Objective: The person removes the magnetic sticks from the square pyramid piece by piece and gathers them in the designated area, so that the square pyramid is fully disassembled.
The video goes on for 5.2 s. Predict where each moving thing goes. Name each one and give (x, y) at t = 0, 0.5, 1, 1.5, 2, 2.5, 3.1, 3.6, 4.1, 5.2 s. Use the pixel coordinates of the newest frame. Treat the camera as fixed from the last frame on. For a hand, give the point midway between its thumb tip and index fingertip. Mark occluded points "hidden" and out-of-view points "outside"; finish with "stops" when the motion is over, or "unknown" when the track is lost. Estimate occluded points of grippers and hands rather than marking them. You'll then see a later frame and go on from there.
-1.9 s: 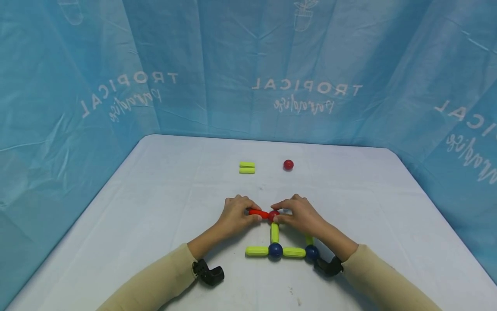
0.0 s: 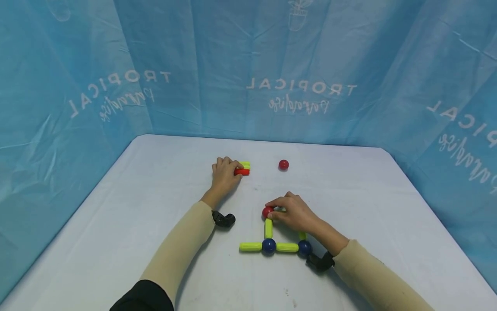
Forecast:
yellow magnetic stick: (251, 247) (251, 247) (251, 247) (250, 246) (249, 246) (228, 224) (240, 179) stops
left hand: (236, 171) (235, 177) (247, 239) (245, 246) (245, 246) (226, 225) (235, 180) (235, 176) (234, 176) (270, 247)
right hand: (262, 211) (260, 213) (263, 212) (262, 241) (259, 245) (260, 245) (260, 244) (260, 244) (282, 244) (284, 247)

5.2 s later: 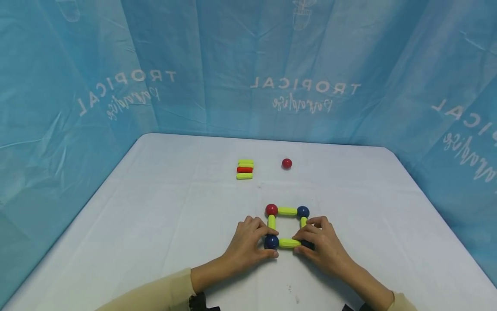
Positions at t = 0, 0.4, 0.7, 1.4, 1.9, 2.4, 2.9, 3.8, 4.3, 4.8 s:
blue magnetic ball: (272, 242) (270, 242) (269, 244) (256, 233) (245, 216) (246, 217) (247, 218) (250, 219) (250, 221) (247, 223)
yellow magnetic stick: (272, 223) (272, 223) (269, 225) (264, 219) (260, 211) (261, 211) (260, 211) (267, 219) (267, 221) (263, 223)
red magnetic ball: (271, 210) (271, 210) (269, 211) (271, 207) (272, 205) (272, 204) (272, 205) (281, 217) (281, 219) (279, 221)
blue magnetic ball: (303, 212) (303, 212) (300, 213) (302, 211) (303, 209) (304, 208) (304, 207) (317, 221) stops
yellow magnetic stick: (304, 223) (304, 223) (301, 224) (305, 222) (312, 221) (312, 219) (312, 219) hidden hidden (323, 229)
blue magnetic ball: (308, 244) (307, 244) (305, 245) (313, 244) (325, 241) (327, 236) (330, 230) (340, 241) (347, 247) (344, 246)
yellow magnetic stick: (290, 244) (290, 244) (288, 246) (296, 246) (310, 246) (311, 246) (311, 246) (325, 262) stops
left hand: (273, 244) (273, 243) (271, 245) (256, 233) (243, 216) (243, 216) (243, 217) (248, 217) (250, 221) (244, 222)
right hand: (287, 244) (287, 244) (286, 245) (294, 244) (306, 242) (288, 220) (257, 208) (266, 220) stops

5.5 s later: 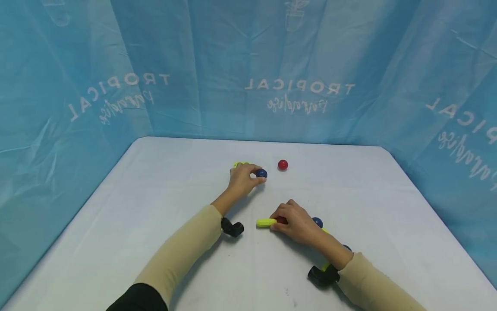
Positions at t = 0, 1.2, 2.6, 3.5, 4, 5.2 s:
blue magnetic ball: (262, 175) (270, 166) stops
yellow magnetic stick: (266, 223) (267, 224) (267, 226) (233, 193) (216, 164) (217, 163)
yellow magnetic stick: (325, 265) (325, 265) (325, 265) (325, 265) (325, 265) (335, 263)
left hand: (258, 174) (266, 166) (261, 227) (228, 194) (211, 164) (211, 164)
right hand: (265, 223) (270, 219) (275, 226) (276, 226) (276, 226) (298, 225)

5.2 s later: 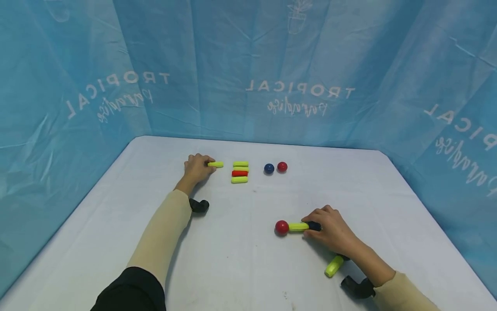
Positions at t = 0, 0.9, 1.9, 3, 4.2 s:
red magnetic ball: (282, 228) (267, 228) (252, 213) (278, 177) (278, 177)
yellow magnetic stick: (298, 227) (283, 228) (285, 229) stops
blue magnetic ball: (315, 226) (299, 228) stops
blue magnetic ball: (346, 257) (330, 258) (333, 260) (333, 260) hidden
yellow magnetic stick: (335, 266) (319, 268) stops
left hand: (210, 165) (260, 225) (252, 213) (273, 175) (274, 217)
right hand: (297, 227) (281, 230) (282, 230) (283, 229) (293, 228)

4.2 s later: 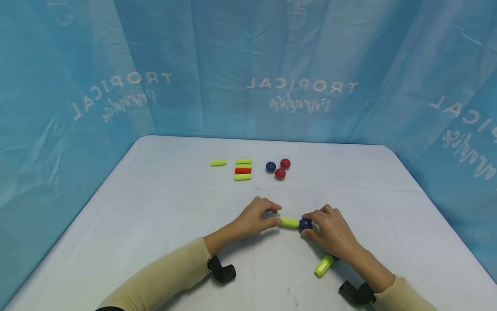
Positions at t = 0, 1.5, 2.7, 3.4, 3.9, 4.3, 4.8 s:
yellow magnetic stick: (290, 223) (220, 174) (218, 167) stops
blue magnetic ball: (305, 225) (301, 227) (297, 228) (279, 229) (270, 229) (269, 228) (259, 222)
yellow magnetic stick: hidden hidden (314, 236) (296, 229) (286, 229) (286, 229) (292, 229)
blue magnetic ball: hidden hidden (329, 243) (312, 231) (302, 229) (302, 230) (306, 229)
yellow magnetic stick: (325, 265) (325, 265) (325, 265) (315, 253) (306, 251) (305, 251) (312, 250)
left hand: (276, 214) (216, 173) (211, 166) (215, 170) (263, 223) (269, 229) (261, 223)
right hand: (296, 225) (293, 226) (307, 236) (294, 231) (284, 231) stops

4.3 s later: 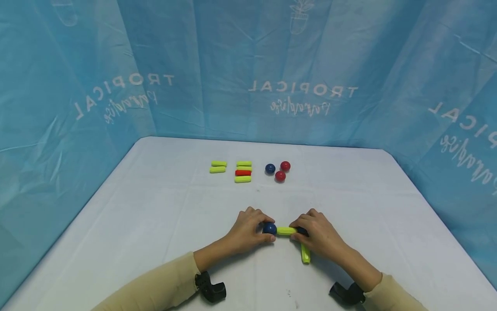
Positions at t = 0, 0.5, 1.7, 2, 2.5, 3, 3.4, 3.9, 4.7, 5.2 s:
blue magnetic ball: (269, 230) (260, 223) (269, 176) stops
yellow magnetic stick: (287, 231) (292, 230) (293, 232) (292, 234) (293, 234) (295, 232) (293, 233) (269, 219) (217, 173) (217, 173)
left hand: (269, 230) (261, 224) (265, 175) (266, 173) (265, 173) (285, 223) (288, 233) (265, 219) (212, 173) (212, 173)
right hand: (284, 232) (288, 232) (290, 232) (290, 232) (300, 230) (300, 230) (300, 230) (301, 231) (299, 232) (304, 231)

